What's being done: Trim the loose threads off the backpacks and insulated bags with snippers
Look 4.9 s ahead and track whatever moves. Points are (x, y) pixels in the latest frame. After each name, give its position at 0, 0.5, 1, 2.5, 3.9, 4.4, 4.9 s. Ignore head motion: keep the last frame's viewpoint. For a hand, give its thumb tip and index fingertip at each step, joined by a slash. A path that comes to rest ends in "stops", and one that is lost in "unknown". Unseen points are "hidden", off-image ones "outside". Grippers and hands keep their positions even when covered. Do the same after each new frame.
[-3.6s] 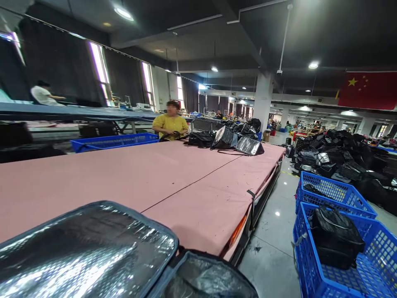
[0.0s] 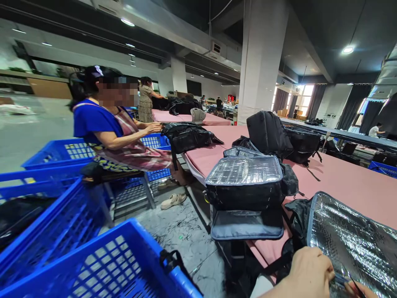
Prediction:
black insulated bag with silver foil lining: (357, 257) (361, 265) (376, 290) outside (345, 255) (340, 233) (360, 263)
black and red thread snippers: hidden hidden outside (345, 293) hidden hidden hidden
left hand: (334, 283)/(330, 279) (327, 271)/(329, 275) (325, 266)/(327, 273) (333, 263)/(323, 267) (328, 283)/(331, 275) (328, 262)/(331, 261) (312, 228)/(314, 231)

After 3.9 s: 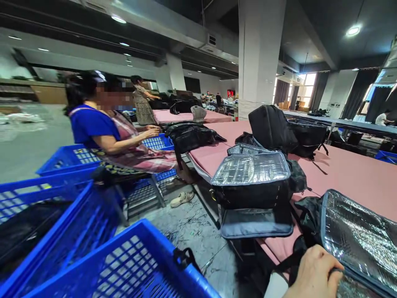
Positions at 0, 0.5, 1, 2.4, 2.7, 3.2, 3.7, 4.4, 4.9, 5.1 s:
black insulated bag with silver foil lining: (360, 252) (354, 230) (377, 261) (368, 269) (375, 270) (371, 266) (371, 266) (364, 261) stops
left hand: (343, 281)/(346, 273) (342, 259)/(344, 258) (323, 225)/(326, 228) (385, 247)/(368, 247) (385, 246)/(369, 247) (374, 254)/(388, 265) (375, 259)/(391, 267) outside outside (394, 253)/(387, 256)

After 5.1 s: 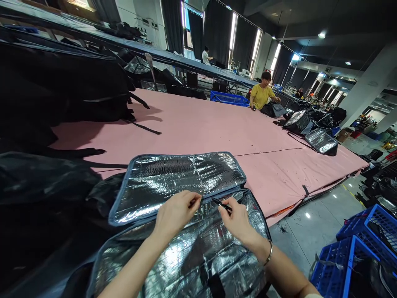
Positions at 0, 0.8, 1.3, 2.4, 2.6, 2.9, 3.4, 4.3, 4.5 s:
black insulated bag with silver foil lining: (184, 223) (185, 225) (189, 226) (183, 226) (182, 230) (184, 228) (180, 235) (182, 235) (176, 237)
black and red thread snippers: (223, 205) (225, 198) (231, 198) (255, 187) (256, 192) (261, 202) (234, 241) (232, 261) (227, 263)
left hand: (199, 198)/(200, 200) (193, 206)/(193, 207) (196, 197)/(196, 202) (198, 199)/(196, 203) (198, 200)/(196, 203) (190, 208)/(190, 204) (220, 277)/(219, 267) (219, 281)/(213, 269) (217, 282)/(213, 269)
right hand: (220, 209)/(221, 206) (222, 201)/(221, 199) (210, 194)/(215, 194) (251, 190)/(250, 191) (253, 193)/(251, 191) (257, 201)/(254, 196) (229, 247)/(229, 239) (230, 266)/(230, 263) (227, 267)/(227, 262)

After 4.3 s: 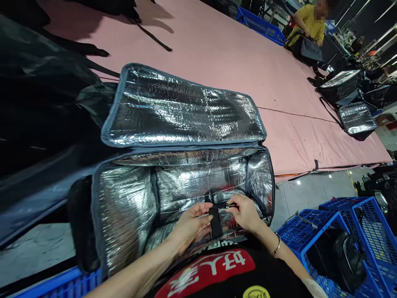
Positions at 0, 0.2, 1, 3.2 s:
black insulated bag with silver foil lining: (185, 170) (178, 169) (180, 167) (180, 163)
black and red thread snippers: (230, 205) (225, 205) (230, 211) (280, 210)
left hand: (216, 218)/(211, 206) (213, 217)/(211, 206) (219, 217)/(215, 212) (251, 195)/(246, 194)
right hand: (227, 208)/(227, 206) (224, 208)/(225, 205) (220, 217)/(225, 215) (277, 207)/(275, 202)

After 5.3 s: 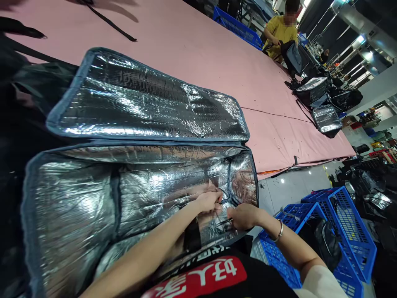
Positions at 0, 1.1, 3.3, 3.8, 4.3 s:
black insulated bag with silver foil lining: (149, 170) (139, 170) (157, 174) (169, 178) (167, 179)
black and red thread snippers: hidden (223, 225) (223, 224) (224, 219) (228, 202)
left hand: (222, 205)/(219, 202) (220, 200)/(220, 195) (184, 194)/(169, 195) unknown

